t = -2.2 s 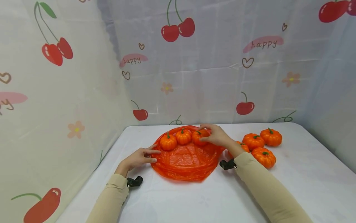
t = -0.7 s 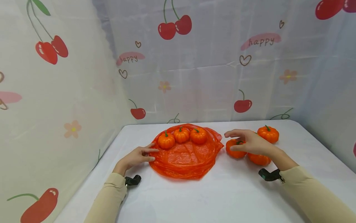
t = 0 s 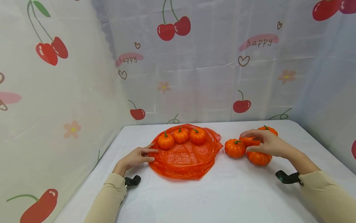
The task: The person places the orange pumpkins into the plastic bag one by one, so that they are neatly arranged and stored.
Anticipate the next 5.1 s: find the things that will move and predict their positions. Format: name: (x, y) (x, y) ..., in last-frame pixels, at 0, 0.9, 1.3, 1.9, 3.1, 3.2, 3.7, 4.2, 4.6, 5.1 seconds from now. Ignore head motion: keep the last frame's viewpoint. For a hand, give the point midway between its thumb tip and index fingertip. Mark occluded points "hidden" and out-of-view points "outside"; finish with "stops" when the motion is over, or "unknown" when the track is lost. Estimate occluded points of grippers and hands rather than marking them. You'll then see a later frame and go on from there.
small orange pumpkin: (259, 157) (259, 157) (259, 156) (259, 155) (238, 141) (234, 141) (214, 137) (196, 136) (183, 139) (175, 144)
right hand: (245, 143) (259, 153) (262, 155) (262, 156) (240, 144) (236, 143) (215, 140) (198, 138) (186, 141) (176, 147)

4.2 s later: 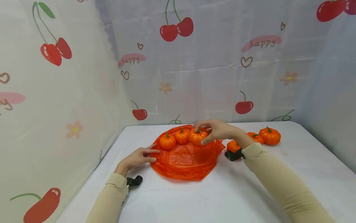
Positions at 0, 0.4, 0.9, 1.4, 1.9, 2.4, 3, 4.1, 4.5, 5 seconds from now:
small orange pumpkin: (198, 137) (185, 140) (177, 145) (169, 149) (170, 154) stops
right hand: (200, 139) (188, 142) (178, 147) (171, 151) (170, 157) (171, 155) (182, 150) (219, 145) (231, 145) (234, 150)

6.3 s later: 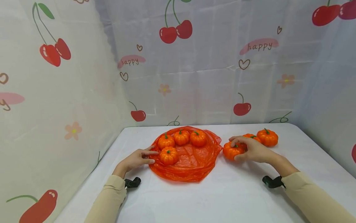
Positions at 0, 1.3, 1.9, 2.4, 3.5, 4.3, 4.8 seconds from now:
small orange pumpkin: (234, 151) (207, 135) (192, 137) (185, 141) (184, 148) stops
right hand: (234, 153) (209, 137) (193, 139) (186, 144) (185, 150) (195, 143) (216, 137)

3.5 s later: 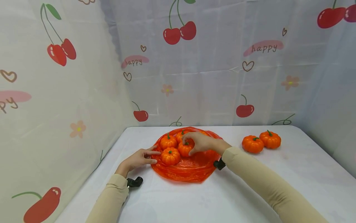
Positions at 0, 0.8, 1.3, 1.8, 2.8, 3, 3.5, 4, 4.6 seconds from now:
small orange pumpkin: (270, 140) (270, 140) (270, 140) (270, 140) (270, 140) (270, 140) (271, 140) (272, 135) (259, 126)
right hand: (187, 150) (197, 143) (218, 138) (239, 130) (266, 131) (266, 134) (266, 137) (269, 134) (256, 126)

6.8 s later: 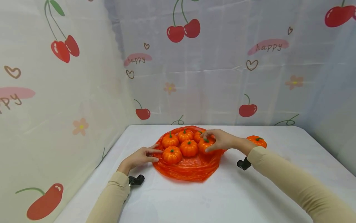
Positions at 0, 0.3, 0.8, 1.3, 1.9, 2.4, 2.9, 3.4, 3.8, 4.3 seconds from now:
small orange pumpkin: (257, 142) (257, 142) (257, 142) (257, 142) (257, 142) (257, 142) (257, 142) (257, 147) (257, 147) (250, 142)
right hand: (206, 147) (206, 148) (207, 150) (211, 145) (233, 139) (247, 140) (256, 143) (254, 144) (254, 144) (248, 140)

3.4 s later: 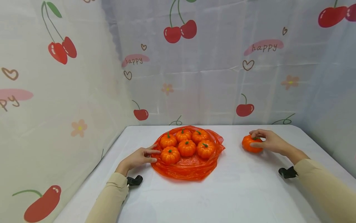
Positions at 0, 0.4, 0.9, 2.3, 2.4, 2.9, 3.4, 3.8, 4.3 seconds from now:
small orange pumpkin: (253, 144) (252, 144) (245, 139) (200, 147) (197, 148) (189, 154) (187, 156) (189, 159) (189, 159)
right hand: (251, 142) (251, 142) (245, 138) (199, 148) (197, 149) (189, 155) (187, 158) (187, 162) (194, 156)

